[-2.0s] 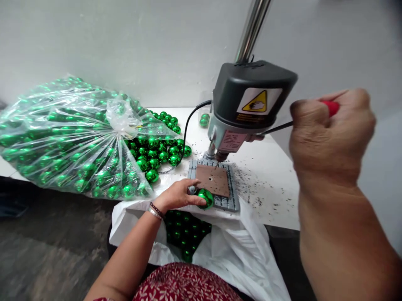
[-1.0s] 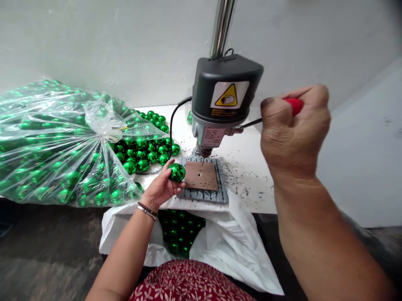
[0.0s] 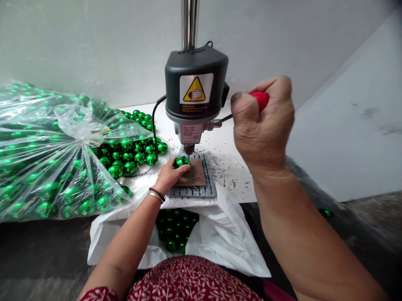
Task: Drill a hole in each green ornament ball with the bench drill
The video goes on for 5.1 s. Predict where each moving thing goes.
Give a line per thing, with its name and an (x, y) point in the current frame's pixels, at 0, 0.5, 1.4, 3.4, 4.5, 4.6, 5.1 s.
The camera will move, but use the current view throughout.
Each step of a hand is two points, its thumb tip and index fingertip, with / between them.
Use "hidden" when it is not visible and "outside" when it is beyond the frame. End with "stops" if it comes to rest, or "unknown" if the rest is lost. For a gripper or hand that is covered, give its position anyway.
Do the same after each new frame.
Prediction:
drill feed lever with red knob: (259, 101) (259, 101) (252, 140) (261, 87) stops
green ornament ball: (151, 160) (151, 160) (151, 160) (153, 158) (182, 164) (183, 164) (188, 168)
left hand: (188, 166)/(183, 159) (192, 174)/(185, 162) (193, 175)/(187, 162) (150, 163)/(155, 154) (186, 168)/(181, 158) (187, 169)/(181, 157) (190, 175)/(187, 162)
right hand: (235, 95)/(245, 99) (236, 95)/(245, 99) (234, 130)/(240, 134) (237, 73)/(243, 89) (236, 77)/(245, 90) stops

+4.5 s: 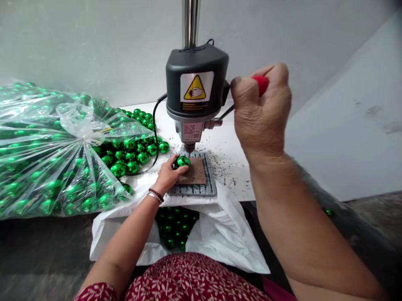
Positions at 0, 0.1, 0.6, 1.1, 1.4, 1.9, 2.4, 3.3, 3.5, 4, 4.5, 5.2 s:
drill feed lever with red knob: (259, 84) (259, 85) (259, 86) (260, 97) (258, 105) (251, 134) (243, 151) (262, 96) (263, 99) (261, 103) (258, 104) (255, 104)
green ornament ball: (182, 163) (183, 163) (188, 167) (189, 166) (189, 166) (190, 167) (189, 167) (184, 193) (176, 222) hidden hidden hidden
green ornament ball: (133, 167) (133, 167) (133, 167) (133, 167) (133, 167) (133, 167) (133, 167) (133, 167) (133, 170) (146, 173) (173, 170) (184, 165)
left hand: (187, 167)/(181, 157) (188, 168)/(182, 156) (191, 173)/(187, 160) (193, 171)/(187, 160) (193, 171)/(188, 160) (193, 172)/(188, 161) (194, 173)/(188, 162) (176, 187)/(176, 172) (144, 177)/(142, 169) (154, 177)/(146, 165) (180, 171)/(173, 161) (186, 167)/(183, 159)
right hand: (236, 76)/(245, 88) (235, 75)/(248, 87) (235, 78)/(247, 88) (239, 84)/(246, 97) (239, 96)/(245, 105) (237, 128)/(240, 129) (230, 142)/(233, 145) (237, 94)/(245, 97) (241, 96)/(247, 98) (238, 99)/(245, 102) (233, 98)/(245, 103) (234, 93)/(241, 100)

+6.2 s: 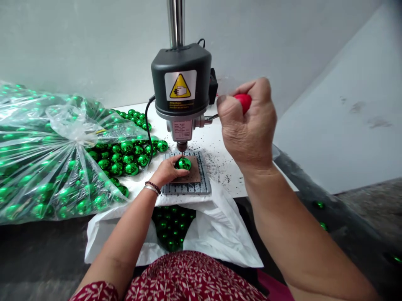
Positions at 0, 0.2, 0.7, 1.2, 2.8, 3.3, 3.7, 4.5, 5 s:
drill feed lever with red knob: (242, 103) (242, 110) (240, 131) (232, 149) hidden (244, 84) (243, 84) (245, 105) (243, 112)
green ornament ball: (131, 169) (131, 169) (131, 169) (131, 169) (153, 169) (171, 164) (177, 163) (182, 166) (178, 162)
left hand: (189, 173)/(186, 159) (189, 173)/(186, 159) (189, 173)/(185, 157) (189, 173)/(186, 159) (160, 173)/(151, 161) (176, 167)/(171, 157) (182, 168)/(177, 157) (188, 173)/(185, 157) (184, 166)/(183, 161)
right hand: (222, 96)/(230, 101) (222, 104)/(231, 108) (224, 123)/(230, 127) (218, 145)/(220, 147) unknown

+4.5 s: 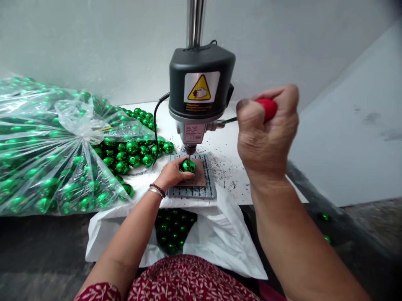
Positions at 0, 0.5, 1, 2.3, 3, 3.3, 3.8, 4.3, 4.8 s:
drill feed lever with red knob: (266, 110) (263, 117) (261, 117) (249, 150) (259, 133) (265, 102) (266, 108) (265, 111) (263, 112)
green ornament ball: (188, 168) (184, 164) (188, 166) (186, 170) (185, 169) (178, 189) hidden hidden hidden
green ornament ball: (148, 161) (148, 161) (148, 161) (148, 161) (148, 161) (148, 161) (149, 156) (145, 157) (177, 163)
left hand: (193, 176)/(190, 159) (189, 169)/(188, 163) (190, 170)/(189, 162) (194, 177)/(192, 164) (193, 177)/(192, 164) (184, 195)/(186, 175) (151, 160)/(151, 153) (148, 157)/(146, 152) (179, 165)/(178, 157)
right hand: (243, 101)/(252, 107) (244, 111)/(251, 115) (240, 109)/(252, 113) (236, 140)/(239, 145) (239, 124)/(241, 131) (242, 95)/(248, 100) (242, 97)/(250, 104) (244, 103)/(250, 106) (242, 104)/(248, 109)

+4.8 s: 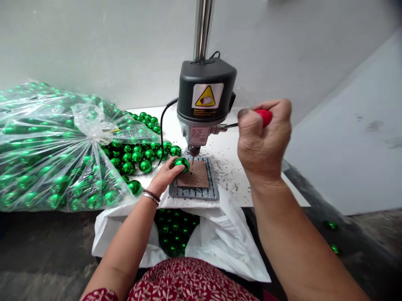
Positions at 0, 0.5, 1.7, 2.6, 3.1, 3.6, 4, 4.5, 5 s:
drill feed lever with red knob: (263, 118) (262, 119) (263, 101) (263, 95) (263, 121) (253, 149) (245, 160) (262, 94) (265, 96)
green ornament ball: (182, 165) (187, 168) (186, 166) (192, 171) (193, 170) (192, 170) (192, 169) (189, 179) hidden
left hand: (184, 166)/(182, 159) (191, 168)/(188, 162) (191, 169)/(188, 163) (197, 177)/(192, 161) (198, 176)/(191, 161) (197, 176)/(191, 161) (197, 176)/(191, 162) (195, 188)/(192, 173) (149, 163)/(143, 166)
right hand: (244, 111)/(250, 115) (245, 111)/(249, 116) (244, 93)/(253, 102) (244, 90)/(250, 100) (243, 116)/(251, 119) (239, 139)/(244, 143) (232, 154)/(235, 154) (245, 90)/(250, 96) (245, 95)/(252, 98)

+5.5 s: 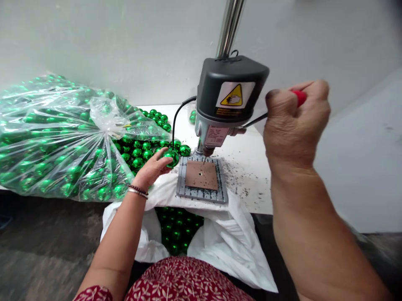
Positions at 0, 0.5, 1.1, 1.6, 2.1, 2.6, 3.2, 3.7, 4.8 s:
drill feed lever with red knob: (297, 97) (297, 96) (298, 97) (296, 110) (285, 141) (274, 158) (294, 98) (297, 102) (295, 107)
green ornament ball: (171, 158) (196, 166) (199, 165) (201, 170) (202, 171) (201, 172) (197, 179) hidden hidden
green ornament ball: (145, 182) (145, 182) (145, 182) (145, 182) (145, 182) (145, 182) (145, 182) (150, 181) (199, 168)
left hand: (172, 159)/(169, 151) (202, 168)/(196, 162) (204, 170)/(200, 162) (204, 178)/(199, 163) (204, 177)/(199, 163) (205, 178)/(199, 163) (201, 188)/(200, 174) (149, 187)/(151, 175) (204, 171)/(200, 164)
right hand: (276, 92)/(280, 98) (271, 90)/(285, 99) (270, 89)/(286, 98) (274, 101)/(285, 109) (269, 131)/(274, 136) (258, 147)/(261, 151) (273, 89)/(278, 98) (276, 94)/(280, 101) (277, 92)/(278, 107)

